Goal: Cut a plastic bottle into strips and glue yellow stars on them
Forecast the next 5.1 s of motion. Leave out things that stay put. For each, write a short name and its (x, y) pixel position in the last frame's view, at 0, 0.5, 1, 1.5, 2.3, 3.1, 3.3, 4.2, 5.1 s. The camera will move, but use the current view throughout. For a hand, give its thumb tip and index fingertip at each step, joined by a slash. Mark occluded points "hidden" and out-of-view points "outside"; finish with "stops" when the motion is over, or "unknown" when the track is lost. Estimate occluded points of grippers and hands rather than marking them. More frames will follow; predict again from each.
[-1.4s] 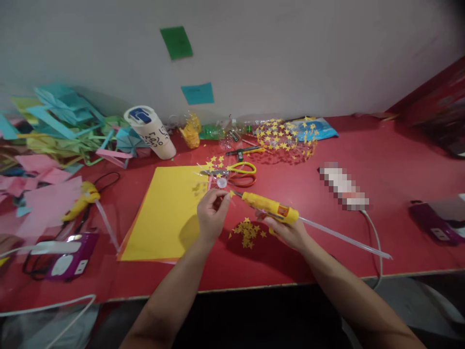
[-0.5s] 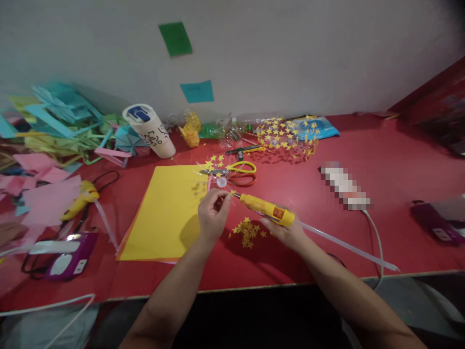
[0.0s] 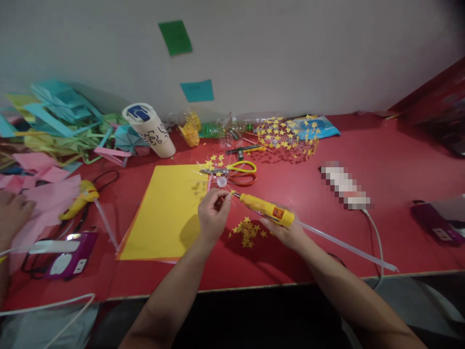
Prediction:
yellow hot glue gun: (268, 209) (271, 206) (273, 194) stops
clear plastic bottle top cut into strips with stars: (222, 180) (222, 180) (222, 180) (222, 180) (220, 181) (225, 185) (229, 188) (236, 194) (236, 190)
small yellow paper star: (233, 193) (233, 194) (235, 197) (239, 203) (233, 193) (247, 189) (253, 194) (249, 188) (241, 205)
left hand: (229, 195)/(231, 200) (228, 195)/(229, 198) (231, 197)/(230, 200) (238, 205)/(236, 208) (204, 180)/(204, 177) (214, 189)/(212, 186) (217, 194)/(216, 191) (230, 193)/(229, 191) (236, 200)/(240, 198)
right hand: (257, 217)/(263, 222) (261, 211)/(265, 213) (283, 201)/(277, 191) (244, 206)/(238, 208) (234, 192)/(237, 196) (249, 189)/(250, 191) (256, 194)/(257, 196) (254, 187)/(255, 191) (245, 206)/(241, 211)

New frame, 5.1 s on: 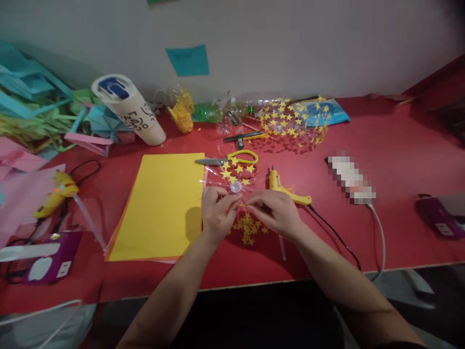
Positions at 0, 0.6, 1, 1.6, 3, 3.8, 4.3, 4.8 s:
clear plastic bottle top cut into strips with stars: (236, 186) (233, 182) (232, 183) (233, 181) (242, 181) (246, 187) (238, 186) (238, 186)
small yellow paper star: (243, 203) (244, 204) (244, 202) (242, 202) (239, 188) hidden hidden hidden
left hand: (237, 197)/(241, 196) (233, 199)/(244, 198) (235, 199)/(244, 199) (236, 198)/(242, 201) (239, 194)/(238, 191) (221, 188)/(217, 178) (217, 184)/(213, 174) (218, 190)/(217, 182)
right hand: (247, 205)/(242, 209) (248, 206)/(242, 211) (248, 203)/(243, 208) (246, 202)/(243, 200) (268, 184)/(264, 185) (257, 202)/(259, 201) (244, 202)/(244, 198) (262, 226)/(264, 229)

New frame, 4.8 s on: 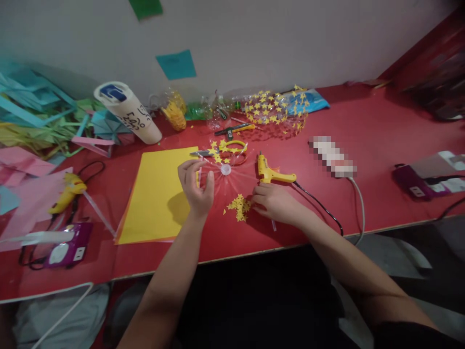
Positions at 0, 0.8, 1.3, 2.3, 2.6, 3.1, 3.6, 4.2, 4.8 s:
yellow hot glue gun: (267, 173) (267, 173) (267, 173) (265, 172) (267, 171) (259, 172) (252, 185) (268, 173) (260, 180)
small yellow paper star: hidden hidden (239, 190) (241, 165) (248, 168) (243, 176) (236, 170) (228, 163) (222, 163)
left hand: (209, 171)/(207, 164) (206, 170)/(206, 165) (212, 174)/(215, 172) (237, 166)/(240, 174) (243, 169)/(245, 178) (243, 176)/(246, 181) (242, 178)/(244, 186) (224, 165)/(228, 172) (219, 165)/(224, 166)
right hand: (253, 204)/(255, 207) (233, 207)/(235, 210) (240, 190)/(238, 194) (278, 180)/(272, 170) (277, 178)/(271, 170) (246, 178)/(254, 180) (250, 179)/(241, 180) (251, 179)/(252, 184) (246, 186)/(257, 194)

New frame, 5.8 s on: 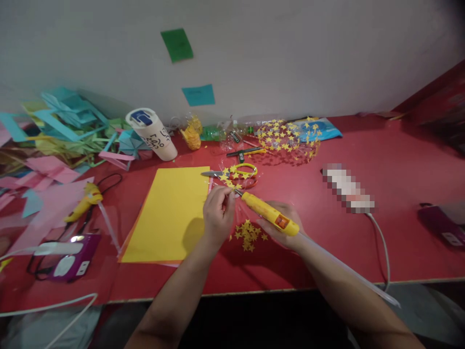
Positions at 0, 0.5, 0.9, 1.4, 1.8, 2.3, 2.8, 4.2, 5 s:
yellow hot glue gun: (270, 213) (269, 214) (268, 214) (287, 188) (281, 199) stops
small yellow paper star: (232, 189) (233, 189) (233, 189) (238, 191) (246, 199) (252, 215) (251, 212) (249, 195) (250, 197)
left hand: (231, 193)/(236, 196) (232, 193)/(235, 196) (231, 193)/(236, 195) (235, 194)/(238, 199) (243, 200)/(244, 208) (253, 222)/(252, 225) (249, 219)/(247, 225) (244, 194)/(247, 195) (245, 197)/(249, 198)
right hand: (254, 217)/(265, 226) (254, 217)/(267, 226) (255, 217)/(269, 227) (284, 194)/(287, 197) (289, 205)/(282, 198) (256, 216)/(252, 218) (254, 214)/(254, 219) (253, 195)/(254, 200) (255, 195)/(254, 200)

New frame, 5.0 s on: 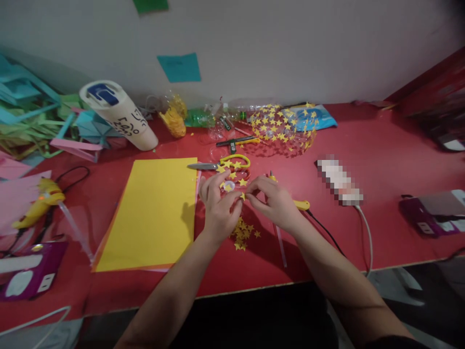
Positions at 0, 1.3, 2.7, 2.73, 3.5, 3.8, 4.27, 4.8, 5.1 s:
left hand: (237, 195)/(242, 196) (234, 193)/(237, 195) (175, 174)/(174, 171) (177, 174)/(177, 171) (192, 171)/(212, 174) (190, 170)/(214, 170) (216, 187)/(213, 177) (234, 196)/(222, 178) (236, 193)/(226, 179)
right hand: (248, 193)/(247, 199) (250, 200)/(237, 195) (262, 175)/(265, 165) (259, 177)/(262, 166) (259, 181)/(255, 181) (265, 181)/(261, 179) (265, 182)/(261, 180) (262, 186)/(259, 184) (259, 190)/(255, 187)

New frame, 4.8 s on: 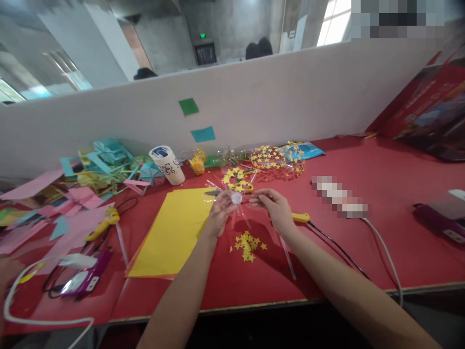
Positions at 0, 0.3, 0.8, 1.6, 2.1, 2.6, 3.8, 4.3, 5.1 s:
left hand: (238, 206)/(229, 194) (240, 204)/(233, 195) (239, 204)/(228, 199) (242, 207)/(231, 199) (245, 207)/(233, 196) (246, 209)/(235, 200) (248, 209)/(239, 203) (244, 206)/(237, 204) (236, 201)/(231, 194)
right hand: (257, 195)/(256, 194) (255, 197)/(253, 197) (255, 204)/(250, 205) (244, 208)/(243, 206) (246, 204)/(250, 212) (246, 204)/(248, 209) (247, 205)/(250, 212) (245, 208)/(246, 209) (272, 181)/(266, 185)

